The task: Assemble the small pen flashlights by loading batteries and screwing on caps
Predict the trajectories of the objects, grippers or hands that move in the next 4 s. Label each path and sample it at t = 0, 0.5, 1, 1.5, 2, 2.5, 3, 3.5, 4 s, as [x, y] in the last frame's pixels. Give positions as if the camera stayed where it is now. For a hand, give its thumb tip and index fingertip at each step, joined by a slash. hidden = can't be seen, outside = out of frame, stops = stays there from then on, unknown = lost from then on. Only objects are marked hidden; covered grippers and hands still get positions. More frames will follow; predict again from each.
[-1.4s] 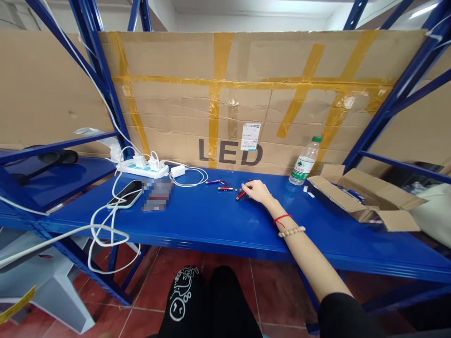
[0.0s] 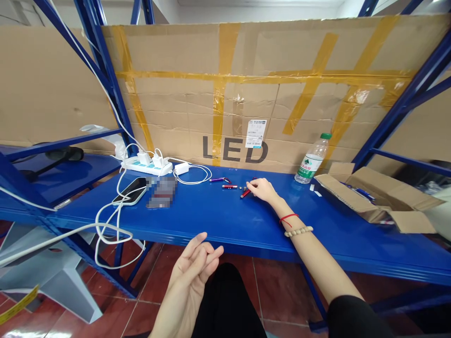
left hand: [207, 250]/[202, 229] [205, 257]/[199, 235] [201, 263]/[192, 235] [175, 260]/[173, 234] [161, 258]/[160, 232] [161, 252]/[157, 226] [166, 251]/[164, 230] [170, 244]/[164, 226] [165, 242]/[158, 217]

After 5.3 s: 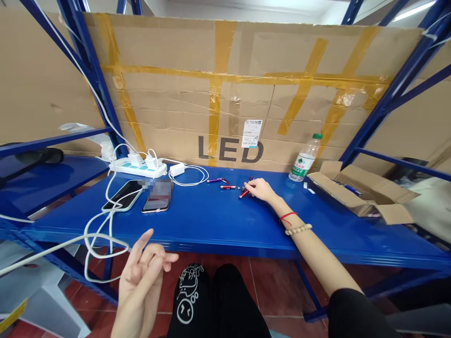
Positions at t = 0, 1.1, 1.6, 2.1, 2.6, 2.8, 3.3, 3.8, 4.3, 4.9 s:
left hand: [166, 252]/[151, 228] [160, 264]/[155, 229] [159, 265]/[158, 230] [165, 261]/[160, 227] [163, 262]/[156, 228] [167, 259]/[155, 228] [167, 258]/[157, 229] [161, 257]/[153, 229] [192, 269]/[183, 239] [254, 169]/[254, 170]
right hand: [245, 183]/[252, 194] [244, 185]/[252, 196] [244, 185]/[251, 196] [244, 185]/[252, 196] [244, 185]/[252, 196] [244, 185]/[251, 196] [244, 185]/[251, 196] [243, 185]/[251, 196] [242, 184]/[250, 194] [242, 181]/[245, 185]

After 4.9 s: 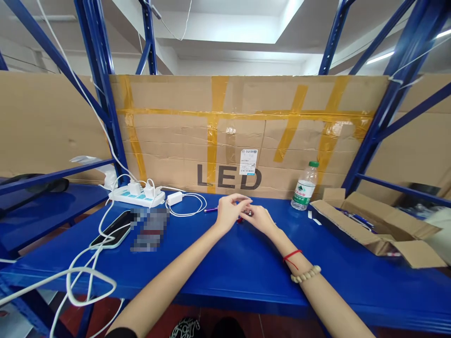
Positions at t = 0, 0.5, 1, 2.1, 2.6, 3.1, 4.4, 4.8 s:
red pen flashlight: [241, 219] [249, 211] [248, 211] hidden hidden hidden hidden hidden
left hand: [249, 202]/[250, 203] [246, 214]/[240, 216] [240, 219]/[240, 223] [227, 202]/[228, 206] [236, 210]/[236, 213] [234, 212]/[230, 219] [230, 218]/[228, 221] [230, 219]/[229, 221]
right hand: [239, 213]/[242, 216] [247, 201]/[247, 206] [242, 210]/[242, 212] [235, 221]/[234, 218] [237, 220]/[237, 220] [238, 209]/[236, 208] [232, 216]/[231, 216] [231, 219]/[229, 219]

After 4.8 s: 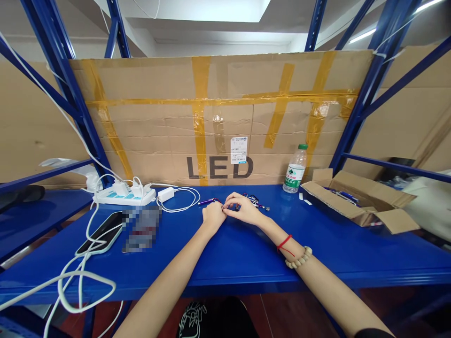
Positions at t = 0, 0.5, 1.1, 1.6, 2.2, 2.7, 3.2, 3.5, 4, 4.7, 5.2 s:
right hand: [225, 209]/[223, 209] [236, 209]/[235, 207] [237, 208]/[235, 207] [236, 208]/[236, 208] [226, 204]/[228, 205] [224, 208]/[228, 210] [247, 200]/[244, 202] [251, 210]/[252, 210] [256, 216]/[251, 214] [228, 205]/[226, 205] [227, 204]/[226, 206]

